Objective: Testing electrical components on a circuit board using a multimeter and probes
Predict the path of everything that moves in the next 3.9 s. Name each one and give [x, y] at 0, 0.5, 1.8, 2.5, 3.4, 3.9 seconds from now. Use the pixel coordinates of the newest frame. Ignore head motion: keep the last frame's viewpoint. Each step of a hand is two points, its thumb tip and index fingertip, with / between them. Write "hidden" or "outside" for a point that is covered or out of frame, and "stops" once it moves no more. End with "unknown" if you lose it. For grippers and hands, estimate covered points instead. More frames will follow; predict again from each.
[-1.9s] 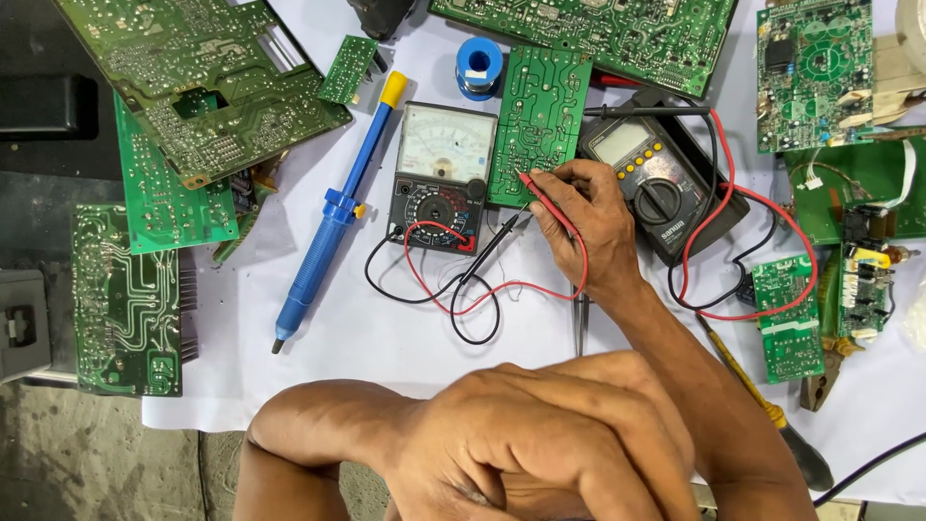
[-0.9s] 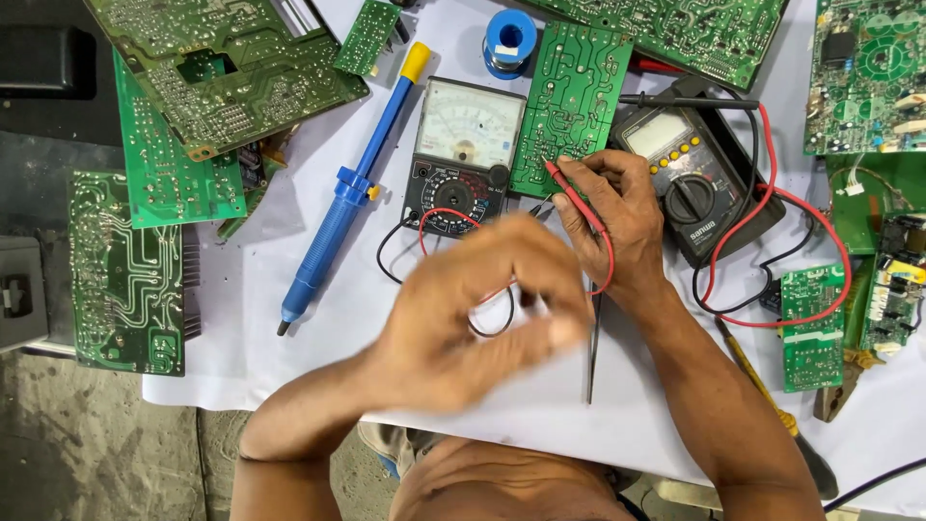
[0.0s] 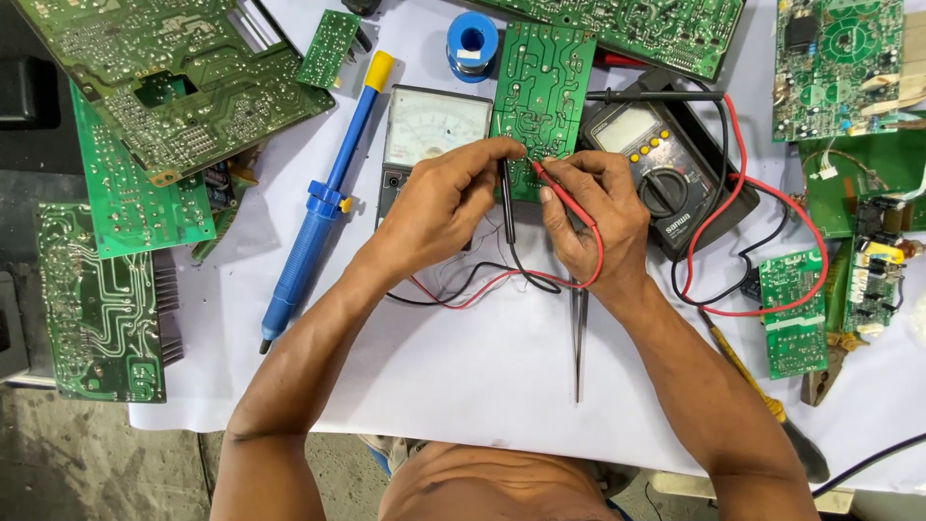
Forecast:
red multimeter probe: [564, 195] [551, 188] stops
black multimeter probe: [508, 200] [480, 182] [474, 195] [474, 196] [469, 193] [466, 192]
left hand: [486, 176]/[518, 150] [500, 177]/[512, 153] [500, 182]/[512, 164] [503, 185]/[517, 163] [499, 180]/[512, 167] [495, 179]/[509, 163]
right hand: [547, 186]/[544, 163] [536, 176]/[537, 155] [525, 176]/[523, 166] stops

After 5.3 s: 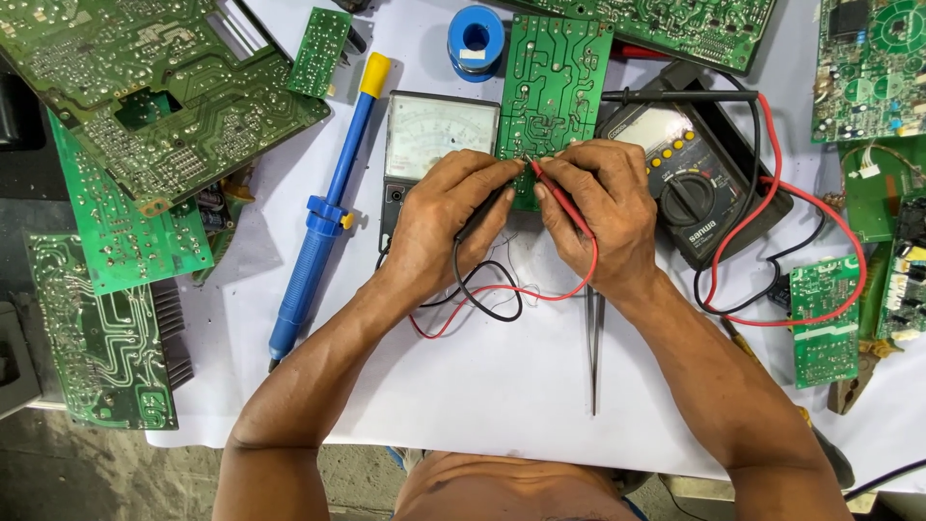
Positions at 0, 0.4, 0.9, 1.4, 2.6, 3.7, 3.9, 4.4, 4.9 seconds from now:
red multimeter probe: [561, 198] [561, 197] [562, 198] [556, 219] [552, 242] [602, 218] stops
black multimeter probe: [482, 210] [483, 209] [485, 210] [494, 222] [500, 235] [508, 203] [504, 206] stops
left hand: [510, 191]/[524, 169] [510, 187]/[521, 164] [512, 189]/[524, 166] [522, 198]/[534, 176] [520, 209]/[538, 186] [544, 200]/[551, 177] stops
right hand: [539, 181]/[539, 161] [541, 177]/[540, 159] [541, 179]/[541, 162] [532, 191]/[534, 176] [531, 215]/[540, 195] [585, 198]/[583, 189] [588, 197]/[584, 191] [581, 199]/[581, 191] [581, 192]/[586, 191]

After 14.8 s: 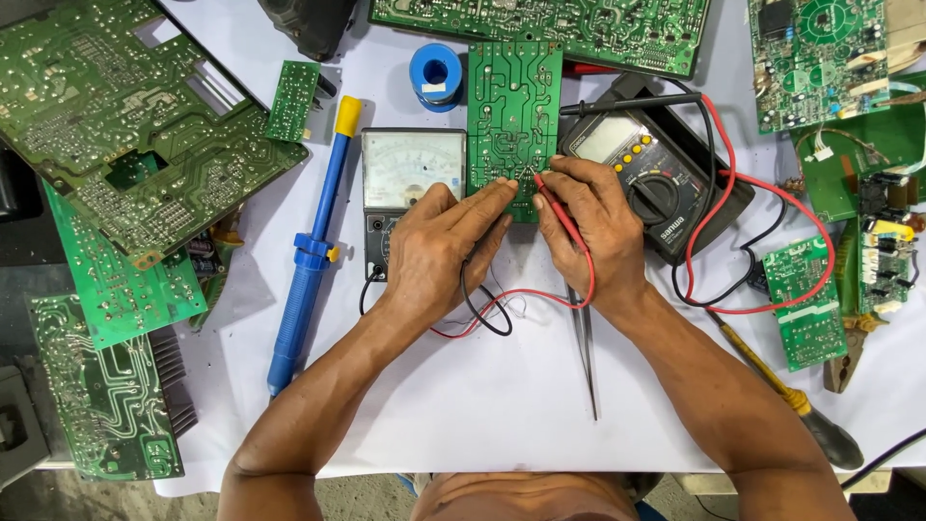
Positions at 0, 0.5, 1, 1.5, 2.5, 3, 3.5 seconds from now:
red multimeter probe: [561, 214] [562, 215] [566, 214] [565, 213] [569, 223] [569, 225] [565, 243]
black multimeter probe: [480, 236] [481, 235] [481, 236] [485, 237] [481, 240] [479, 241] [510, 251]
left hand: [504, 216]/[517, 186] [504, 216]/[517, 186] [504, 216]/[517, 186] [506, 218]/[522, 187] [506, 222]/[518, 198] [506, 224]/[517, 200] [524, 225]/[539, 196]

